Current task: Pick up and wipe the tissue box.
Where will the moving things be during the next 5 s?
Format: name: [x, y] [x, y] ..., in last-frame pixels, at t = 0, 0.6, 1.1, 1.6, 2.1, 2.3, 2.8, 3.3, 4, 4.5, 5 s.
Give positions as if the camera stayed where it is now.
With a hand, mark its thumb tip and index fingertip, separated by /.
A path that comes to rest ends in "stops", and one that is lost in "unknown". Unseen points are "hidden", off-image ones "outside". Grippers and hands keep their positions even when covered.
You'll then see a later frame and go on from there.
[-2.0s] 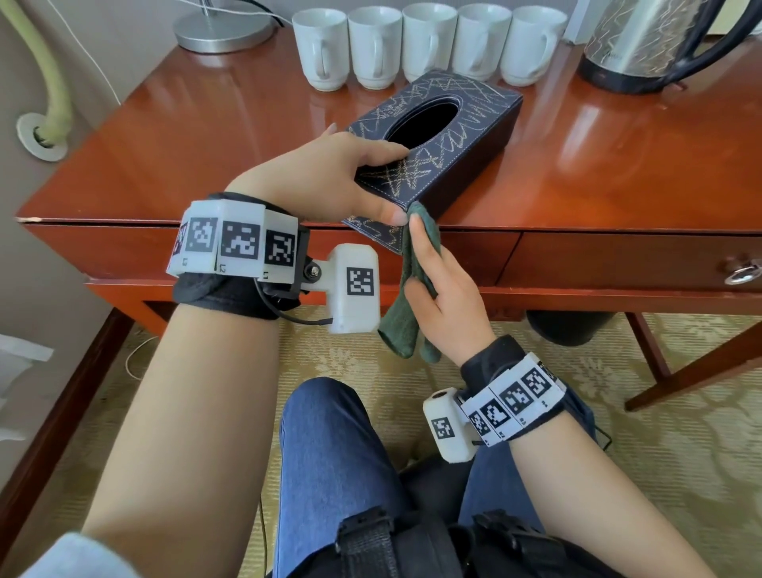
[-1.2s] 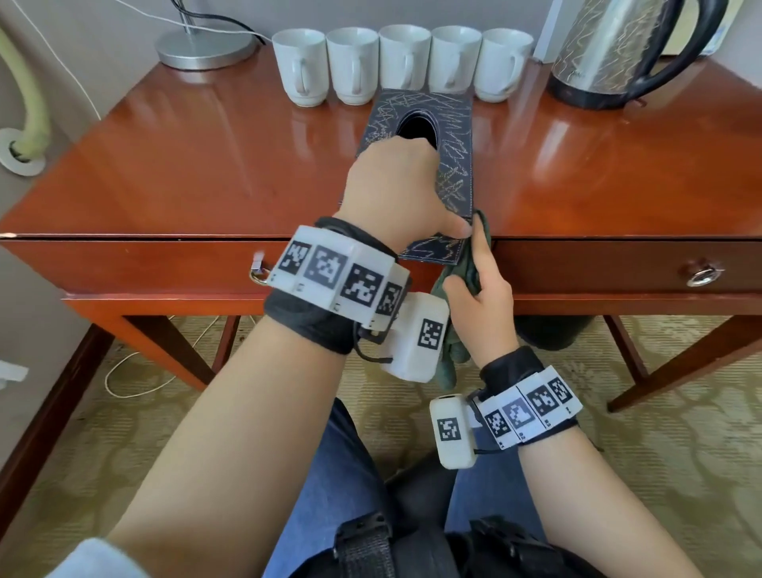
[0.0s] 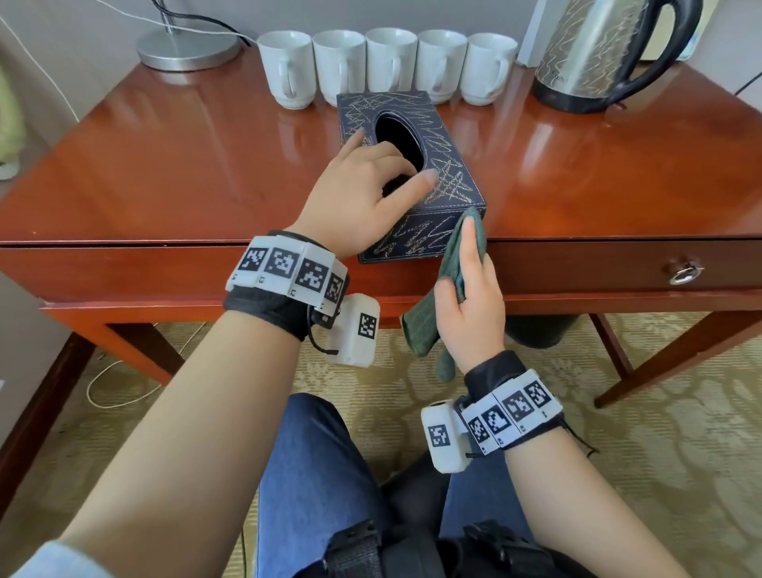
dark patterned tissue box: [408, 164] [408, 164] [407, 166] [385, 164] [373, 167] [373, 167] [371, 167] [365, 172] stops
green cloth: [443, 286] [442, 285] [439, 281] [443, 286] [417, 307] [406, 295] [396, 313] [397, 316] [392, 297] [408, 289] [419, 280]
left hand: [430, 171]/[416, 186] [411, 158]/[390, 195] [427, 168]/[409, 186] [442, 195]/[399, 181] [425, 190]/[397, 169] [425, 190]/[397, 170] [425, 188]/[397, 171] [412, 195]/[394, 169] [403, 186]/[387, 164] stops
right hand: [443, 275]/[469, 214] [435, 284]/[464, 226] [437, 281]/[468, 218] [450, 262]/[481, 199] [414, 288]/[445, 224] [415, 275]/[446, 209] [407, 280]/[442, 221] [400, 297]/[430, 229] [402, 281]/[417, 217] [419, 268]/[438, 204] [433, 253]/[456, 187]

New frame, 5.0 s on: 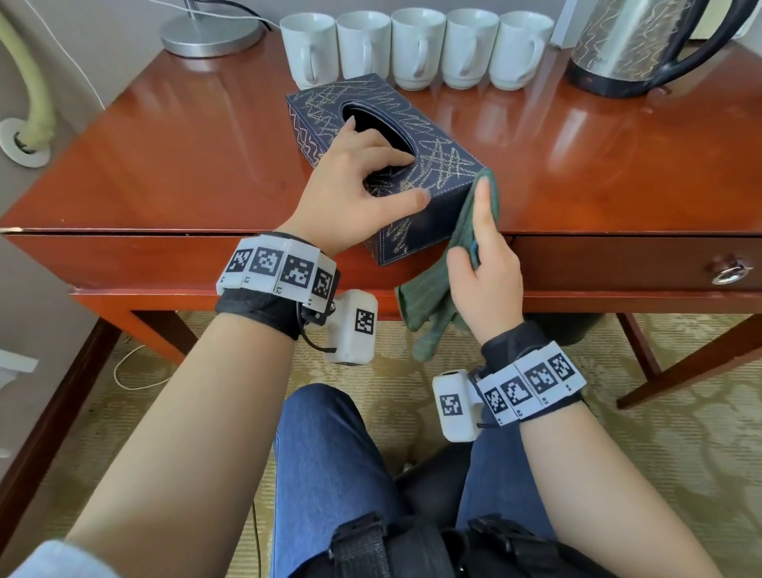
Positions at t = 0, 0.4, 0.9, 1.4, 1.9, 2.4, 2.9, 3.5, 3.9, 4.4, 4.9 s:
dark patterned tissue box: [387, 155] [387, 156] [379, 156] [365, 161] [363, 159] [363, 156] [366, 155] [367, 154] [366, 154] [362, 160] [357, 178]
green cloth: [443, 274] [447, 270] [433, 294] [440, 288] [435, 291] [415, 308] [409, 305] [415, 309] [426, 283] [436, 292] [466, 286]
left hand: [431, 175]/[416, 152] [428, 175]/[412, 153] [437, 180]/[405, 172] [442, 176]/[410, 154] [435, 206]/[405, 152] [447, 198]/[406, 161] [448, 199]/[408, 159] [446, 198]/[407, 157] [447, 198]/[408, 155] [454, 197]/[409, 150] [503, 166]/[433, 171]
right hand: [459, 247]/[486, 176] [463, 243]/[499, 165] [438, 270]/[464, 200] [448, 254]/[473, 189] [440, 268]/[467, 199] [415, 296]/[446, 228] [414, 290]/[445, 220] [426, 284]/[450, 204] [432, 263]/[461, 178] [444, 258]/[465, 185] [465, 270]/[490, 205]

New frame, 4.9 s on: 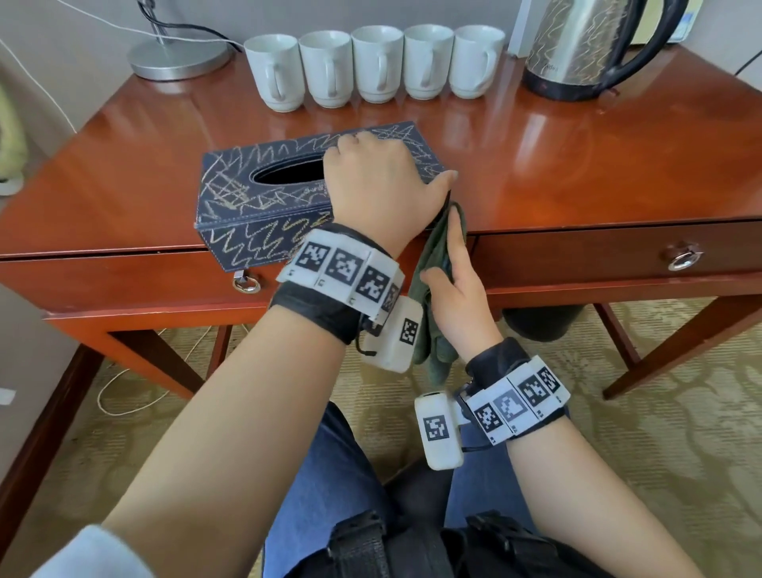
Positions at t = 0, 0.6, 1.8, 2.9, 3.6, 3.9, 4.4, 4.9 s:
dark patterned tissue box: [319, 188] [328, 186] [325, 189] [327, 186] [337, 180] [349, 184] [349, 185] [339, 188]
green cloth: [433, 286] [422, 272] [385, 268] [369, 266] [412, 266] [441, 250] [413, 272] [384, 286]
left hand: [456, 170]/[391, 178] [381, 174]/[351, 196] [378, 180]/[354, 177] [376, 180]/[354, 172] [392, 170]/[363, 173] [418, 165]/[379, 182] [362, 176]/[330, 216] [340, 162]/[292, 212]
right hand: [431, 271]/[450, 207] [420, 265]/[456, 201] [385, 267]/[413, 201] [366, 267]/[401, 199] [416, 263]/[456, 194] [431, 262]/[466, 191] [412, 271]/[449, 201] [388, 278]/[424, 214]

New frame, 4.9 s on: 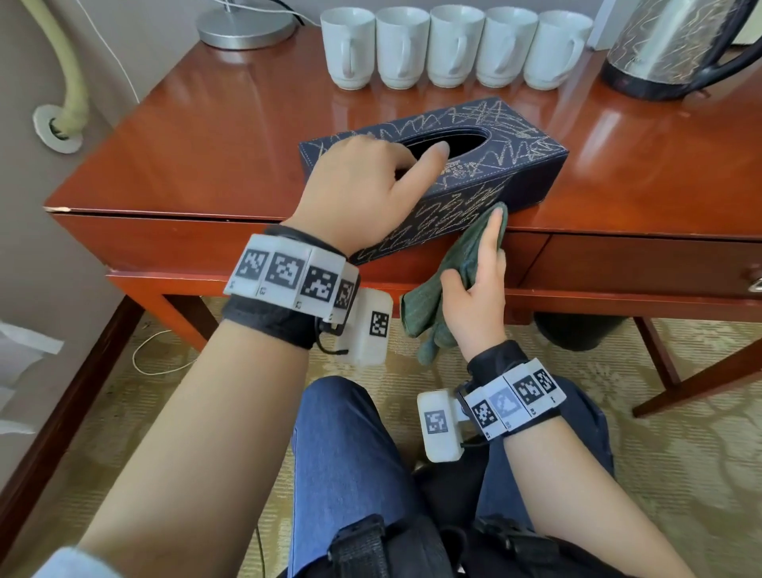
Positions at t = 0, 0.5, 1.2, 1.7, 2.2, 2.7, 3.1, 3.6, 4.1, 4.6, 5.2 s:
dark patterned tissue box: [433, 170] [432, 161] [432, 158] [431, 157] [431, 157] [428, 155] [434, 156] [439, 159] [444, 164] [491, 173] [494, 168]
green cloth: [448, 277] [453, 257] [441, 254] [426, 258] [423, 258] [423, 289] [406, 296] [398, 296] [420, 276] [477, 262] [464, 269]
left hand: [438, 143]/[381, 191] [443, 161]/[411, 161] [442, 160]/[412, 160] [441, 157]/[409, 162] [440, 156]/[410, 162] [448, 158]/[408, 175] [449, 161]/[408, 168] [437, 167]/[412, 154] [435, 172]/[414, 155] [513, 180]/[456, 195] [479, 144]/[440, 188]
right hand: [452, 269]/[501, 206] [474, 235]/[523, 171] [441, 245]/[493, 175] [425, 252]/[461, 178] [426, 251]/[463, 179] [420, 277]/[443, 208] [406, 285]/[425, 218] [400, 290]/[411, 226] [416, 275]/[481, 220] [467, 280]/[520, 211] [468, 264]/[509, 193]

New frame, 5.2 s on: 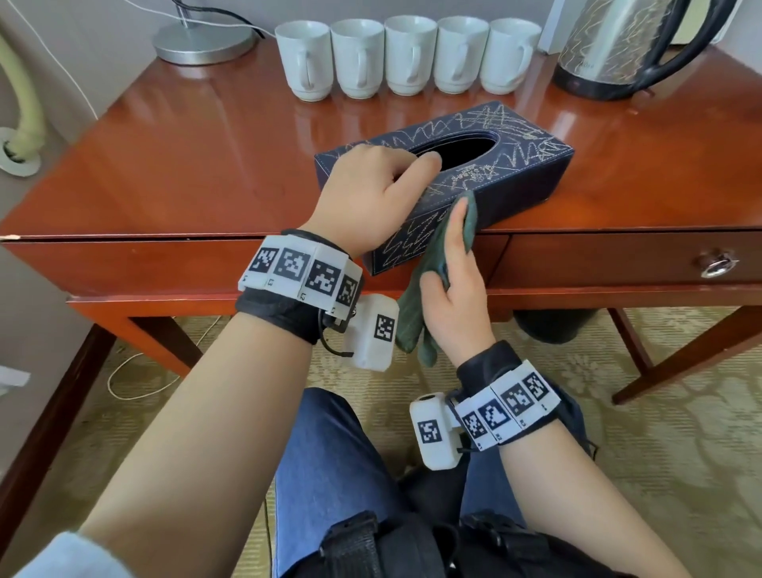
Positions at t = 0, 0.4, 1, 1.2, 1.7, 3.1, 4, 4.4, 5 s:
dark patterned tissue box: [444, 175] [444, 175] [444, 175] [444, 176] [444, 175] [430, 163] stops
green cloth: [426, 274] [435, 265] [407, 292] [426, 294] [428, 290] [423, 287] [397, 306] [421, 294] [414, 311]
left hand: [429, 152]/[393, 197] [439, 182]/[433, 175] [442, 186]/[432, 173] [441, 186]/[431, 171] [436, 186]/[429, 170] [409, 147]/[405, 184] [403, 152]/[411, 173] stops
right hand: [431, 269]/[463, 198] [436, 266]/[469, 193] [404, 303]/[397, 237] [429, 284]/[447, 216] [432, 283]/[462, 224] [433, 275]/[459, 201] [397, 310]/[382, 246] [437, 287]/[441, 224] [421, 309]/[412, 253]

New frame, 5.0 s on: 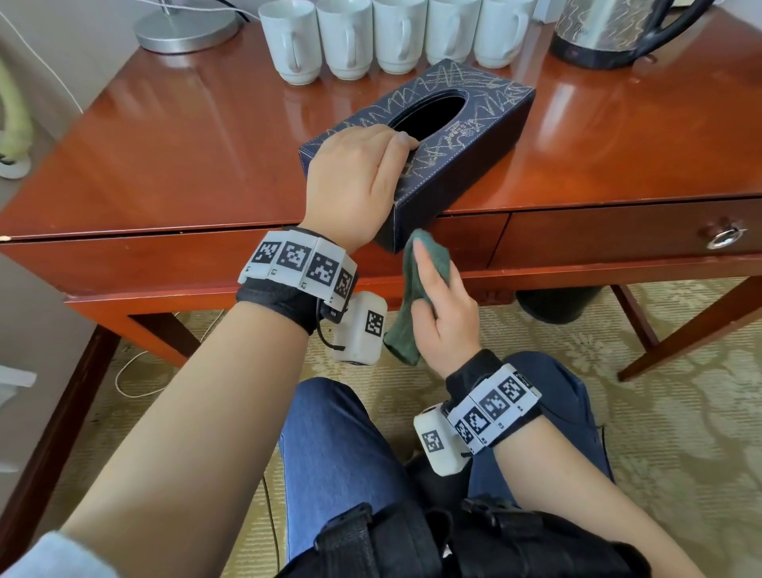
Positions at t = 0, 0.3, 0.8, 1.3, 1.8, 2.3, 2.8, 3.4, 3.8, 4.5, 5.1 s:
green cloth: [413, 296] [411, 285] [434, 275] [445, 245] [450, 210] [481, 149] [471, 168] [491, 220] [504, 220] [505, 185] [465, 218]
left hand: [396, 132]/[406, 151] [396, 130]/[406, 152] [359, 116]/[382, 92] [411, 213]/[285, 144] [379, 172]/[276, 102] [448, 115]/[437, 127] [503, 75]/[492, 87] [513, 121]/[509, 121] [509, 109]/[517, 101] [506, 133]/[459, 99] [378, 167]/[284, 102]
right hand: [421, 293]/[409, 235] [415, 280]/[426, 218] [439, 266]/[464, 196] [455, 236]/[481, 153] [445, 212]/[445, 121] [470, 146]/[506, 39] [531, 134]/[551, 135] [507, 145]/[496, 146] [578, 108]/[541, 106] [539, 102]/[502, 62] [460, 160]/[448, 116]

